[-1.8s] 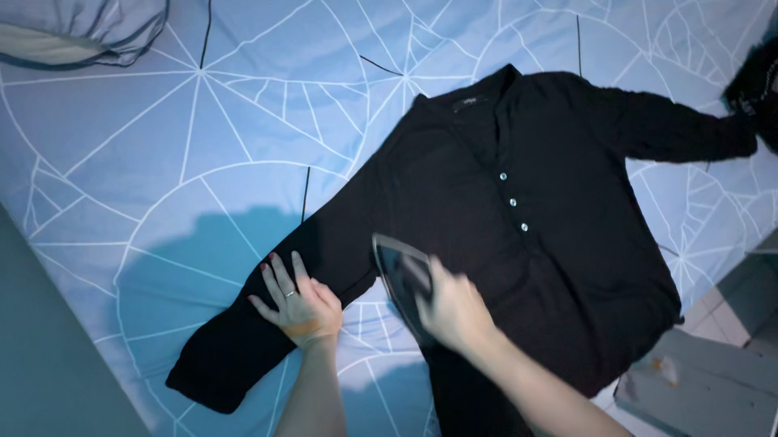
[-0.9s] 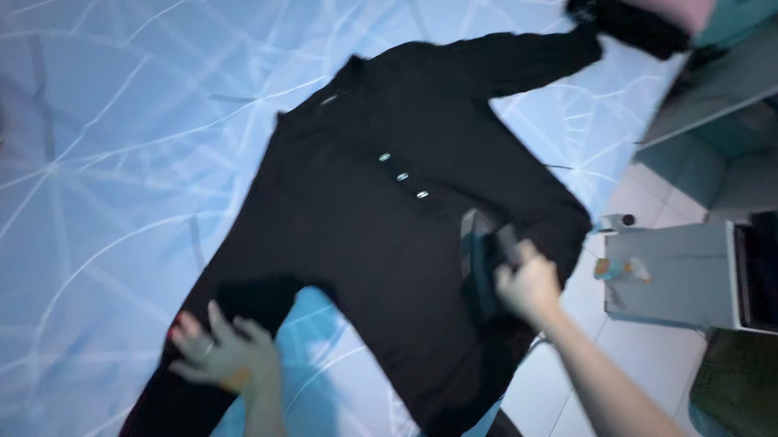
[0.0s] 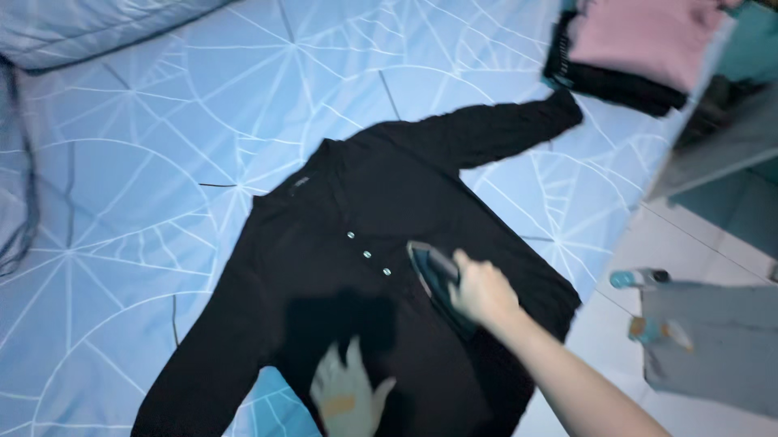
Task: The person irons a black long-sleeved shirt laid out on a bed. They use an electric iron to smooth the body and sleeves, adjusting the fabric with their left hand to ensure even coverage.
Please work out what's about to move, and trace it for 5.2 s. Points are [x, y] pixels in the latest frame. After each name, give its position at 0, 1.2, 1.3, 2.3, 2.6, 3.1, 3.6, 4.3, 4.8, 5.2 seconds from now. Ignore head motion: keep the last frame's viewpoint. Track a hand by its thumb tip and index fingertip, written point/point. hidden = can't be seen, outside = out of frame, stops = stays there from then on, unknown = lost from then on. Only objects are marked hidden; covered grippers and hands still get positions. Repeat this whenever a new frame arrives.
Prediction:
black electric iron: [441, 284] [371, 209] [366, 200] [340, 181] [332, 179] [338, 183] [339, 165] [360, 163] [402, 184] [433, 230]
black long-sleeved shirt: [383, 291] [383, 291] [388, 300] [391, 295] [395, 298] [396, 292] [389, 289] [391, 290] [396, 289] [400, 289]
left hand: [391, 383]/[351, 335] [323, 195]/[311, 187] [321, 190]/[313, 190] [317, 197]/[316, 199] [318, 194]/[318, 195] [317, 195]/[319, 197] [315, 191]/[315, 196] [318, 192]/[317, 193] [322, 193]/[320, 195] [326, 192]/[325, 194]
right hand: [450, 282]/[454, 257] [379, 205]/[379, 184] [372, 191]/[374, 170] [342, 170]/[345, 154] [333, 173]/[337, 155] [338, 178]/[341, 156] [343, 160]/[350, 140] [362, 151]/[371, 132] [406, 163]/[416, 138] [446, 232]/[454, 198]

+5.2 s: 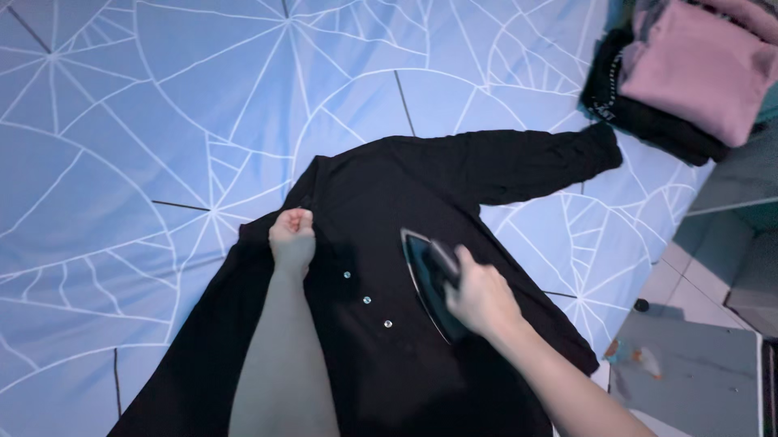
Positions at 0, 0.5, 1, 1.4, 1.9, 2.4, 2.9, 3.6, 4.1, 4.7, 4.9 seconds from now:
black electric iron: [435, 282] [515, 282] [546, 323] [569, 338] [590, 386] [571, 379] [572, 398] outside outside [588, 396] [608, 369]
black long-sleeved shirt: [388, 328] [397, 324] [432, 355] [432, 355] [432, 355] [432, 355] [440, 350] [444, 353] [430, 360] [431, 345] [434, 345]
left hand: [308, 212]/[307, 213] [312, 216]/[311, 217] [376, 259]/[350, 231] outside outside outside outside outside outside outside outside
right hand: [451, 288]/[460, 246] [522, 276]/[535, 255] [559, 314]/[570, 292] [586, 340]/[589, 314] [611, 402]/[609, 364] [597, 408]/[583, 396] [618, 431]/[592, 414] outside outside [612, 417]/[612, 420] [636, 402]/[633, 396]

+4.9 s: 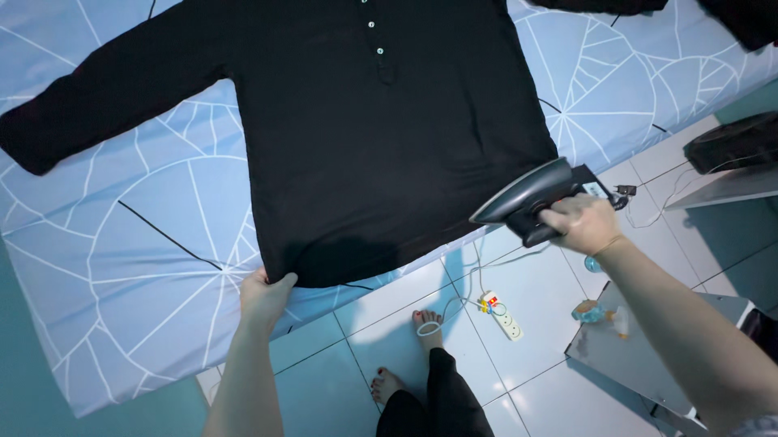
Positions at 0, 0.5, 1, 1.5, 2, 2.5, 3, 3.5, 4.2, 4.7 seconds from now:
black electric iron: [532, 200] [545, 199] [514, 216] [439, 248] [385, 269] [381, 284] [388, 305] [402, 209] [381, 248] [401, 244]
left hand: [290, 278]/[287, 276] [292, 276]/[287, 276] [284, 277]/[283, 274] [263, 273]/[269, 271] [253, 277]/[264, 268] [255, 277]/[263, 276] [256, 278]/[263, 278] [253, 280]/[260, 281] [259, 279]/[265, 280] [265, 278]/[269, 279]
right hand: [543, 238]/[542, 227] [558, 235]/[554, 220] [525, 253]/[522, 235] [453, 278]/[447, 267] [404, 300]/[394, 290] [397, 313]/[387, 304] [400, 326]/[391, 309] [428, 217]/[417, 192] [410, 270]/[390, 256] [426, 261]/[414, 249]

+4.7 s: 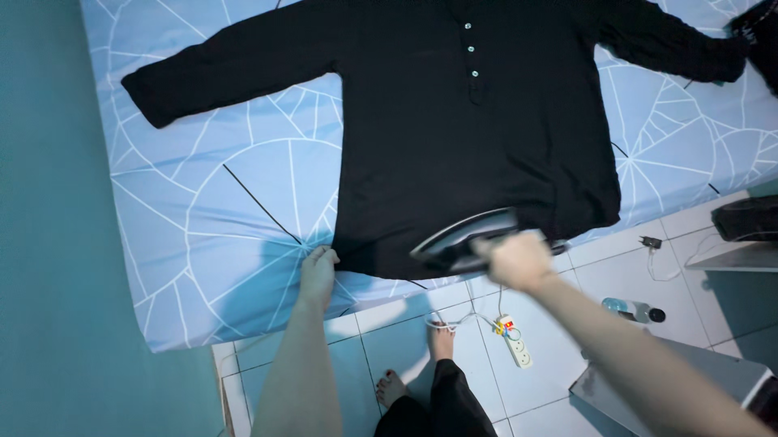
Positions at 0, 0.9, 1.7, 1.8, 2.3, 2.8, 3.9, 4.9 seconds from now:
black electric iron: [472, 244] [415, 246] [533, 250] [577, 237] [586, 197] [569, 230] [538, 193] [558, 127]
black long-sleeved shirt: [474, 112] [462, 104] [431, 120] [427, 113] [437, 109] stops
left hand: [333, 255]/[336, 257] [339, 246]/[332, 253] [315, 257]/[309, 258] [315, 259]/[310, 257] [504, 210]/[489, 174] [516, 207]/[498, 122] [517, 202]/[490, 122] [520, 201]/[490, 127]
right hand: [494, 264]/[482, 252] [438, 266]/[428, 254] [572, 273]/[570, 264] [617, 262]/[624, 249] [649, 175]/[665, 179] [632, 211]/[636, 225] [573, 172]/[594, 164] [609, 74]/[630, 65]

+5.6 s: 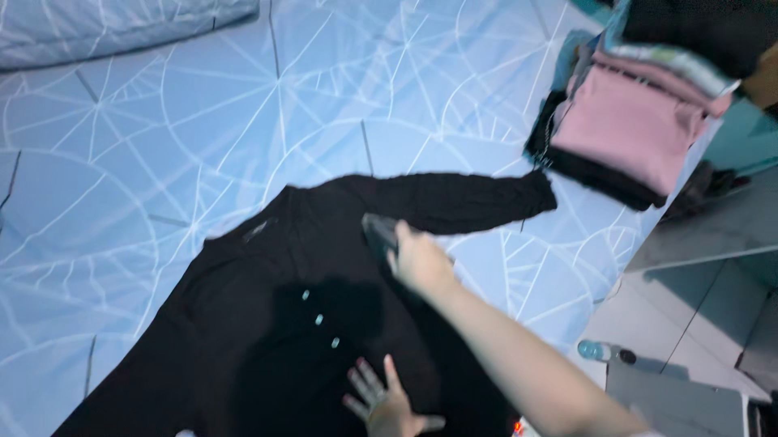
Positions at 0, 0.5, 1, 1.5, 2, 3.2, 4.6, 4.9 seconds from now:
black electric iron: [389, 246] [441, 311] [441, 311] [439, 306] [412, 226] [392, 188] [380, 212] [374, 204]
black long-sleeved shirt: [340, 340] [340, 340] [348, 313] [327, 337] [327, 337] [327, 337] [329, 337] [338, 344]
left hand: [442, 419]/[383, 351] [415, 360]/[382, 327] [358, 273]/[357, 260] [360, 205]/[358, 193] [365, 246]/[342, 234] [350, 249]/[330, 239] [284, 213]/[276, 215] [280, 217]/[275, 220]
right hand: [394, 250]/[406, 232] [491, 209]/[499, 208] [554, 187]/[562, 193] [461, 309]/[441, 274] [427, 208]/[420, 187] [395, 172]/[397, 152] [385, 196]/[385, 177] [375, 192]/[375, 174]

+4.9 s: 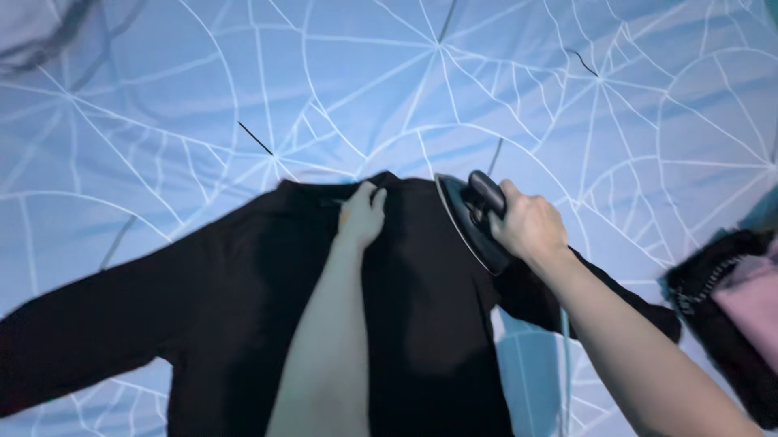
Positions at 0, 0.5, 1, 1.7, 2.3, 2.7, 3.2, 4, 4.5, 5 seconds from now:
black electric iron: [477, 221] [437, 222] [429, 206] [551, 270] [500, 228] [494, 240] [549, 300] [541, 314] [518, 319] [514, 327]
black long-sleeved shirt: [371, 334] [365, 331] [369, 327] [375, 327] [370, 327] [367, 328] [352, 322] [380, 334] [372, 341] [364, 347]
left hand: [385, 188]/[378, 186] [378, 188]/[375, 195] [378, 191]/[374, 198] [376, 194]/[369, 194] [378, 193]/[373, 197] [377, 193]/[371, 197] [427, 235]/[394, 209] [502, 324]/[495, 319] [486, 323]/[484, 321] [480, 321]/[477, 318]
right hand: [494, 223]/[506, 203] [454, 225]/[458, 194] [446, 205]/[454, 181] [572, 277]/[582, 252] [516, 234]/[529, 210] [518, 237]/[527, 213] [580, 310]/[583, 285] [570, 320]/[578, 296] [535, 336]/[557, 302] [547, 336]/[563, 318]

